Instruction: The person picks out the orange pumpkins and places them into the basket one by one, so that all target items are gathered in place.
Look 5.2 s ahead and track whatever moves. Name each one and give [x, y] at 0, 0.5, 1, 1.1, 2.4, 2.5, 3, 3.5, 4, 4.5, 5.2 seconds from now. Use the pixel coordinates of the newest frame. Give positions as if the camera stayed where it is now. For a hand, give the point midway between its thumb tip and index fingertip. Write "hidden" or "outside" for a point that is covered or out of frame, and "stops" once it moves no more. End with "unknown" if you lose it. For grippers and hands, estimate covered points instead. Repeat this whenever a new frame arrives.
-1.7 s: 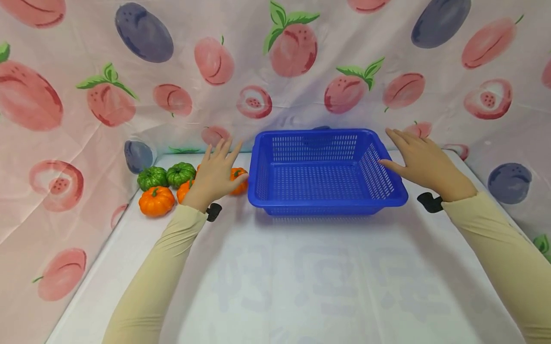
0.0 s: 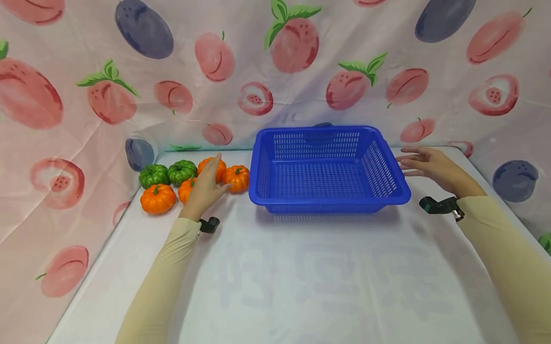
left hand: [228, 168] [230, 170] [230, 172] [231, 173] [233, 177] stops
right hand: [401, 155] [396, 162] stops

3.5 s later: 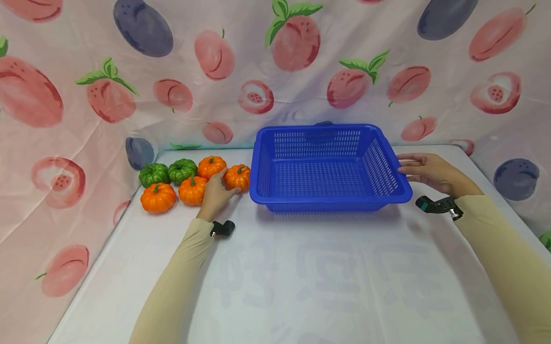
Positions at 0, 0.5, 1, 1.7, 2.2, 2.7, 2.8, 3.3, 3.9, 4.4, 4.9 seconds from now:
small orange pumpkin: [238, 178] [238, 177] [237, 178] [237, 178] [238, 178] [238, 179] [238, 179] [237, 179] [236, 176] [233, 170] [233, 168]

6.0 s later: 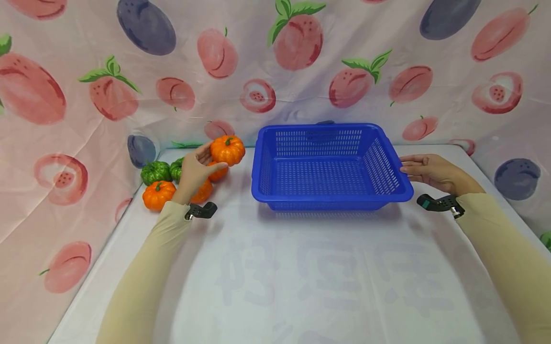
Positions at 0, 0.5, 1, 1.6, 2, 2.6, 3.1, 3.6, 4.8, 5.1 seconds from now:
small orange pumpkin: [227, 150] [231, 144] [237, 137] [249, 128] [263, 125] [287, 124] [305, 127] [318, 129] [340, 147] [347, 149]
left hand: [223, 150] [226, 144] [232, 137] [244, 128] [258, 124] [281, 123] [299, 127] [313, 129] [335, 145] [342, 148]

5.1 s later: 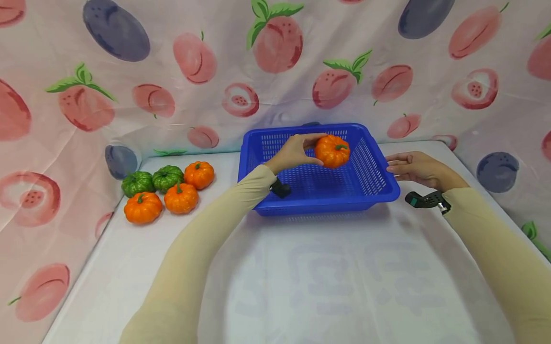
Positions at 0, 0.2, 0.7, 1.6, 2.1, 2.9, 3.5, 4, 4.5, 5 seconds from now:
small orange pumpkin: [332, 151] [337, 153] [341, 159] [348, 169] [349, 176] [349, 184] [350, 186] [348, 187] stops
left hand: [328, 149] [332, 150] [337, 157] [345, 166] [345, 172] [347, 181] [347, 184] [344, 184] [340, 186] [339, 186]

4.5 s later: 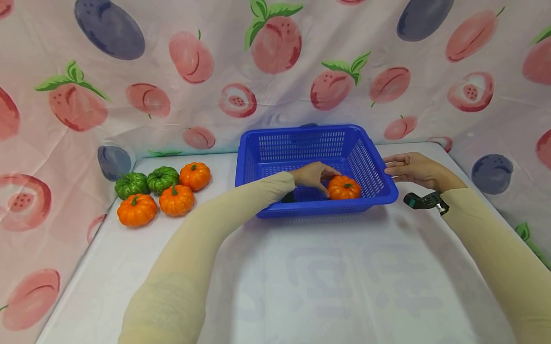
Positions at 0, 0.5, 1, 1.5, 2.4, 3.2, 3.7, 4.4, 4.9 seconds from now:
left hand: [338, 187] [336, 187] [338, 187] [340, 187] [338, 187] [338, 186] [334, 183] [333, 180] [328, 173]

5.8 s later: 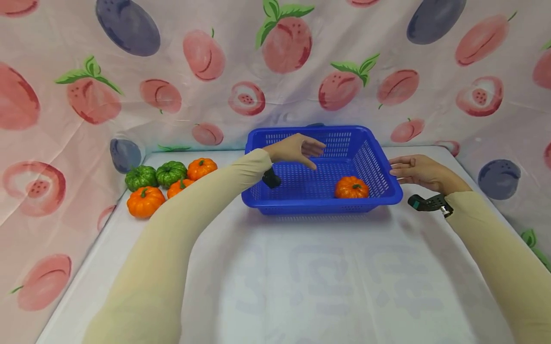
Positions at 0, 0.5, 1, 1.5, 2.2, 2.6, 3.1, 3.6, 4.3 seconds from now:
left hand: [323, 158] [312, 147] [292, 139] [273, 131] [248, 133] [239, 135] [224, 137] [208, 144] [190, 157]

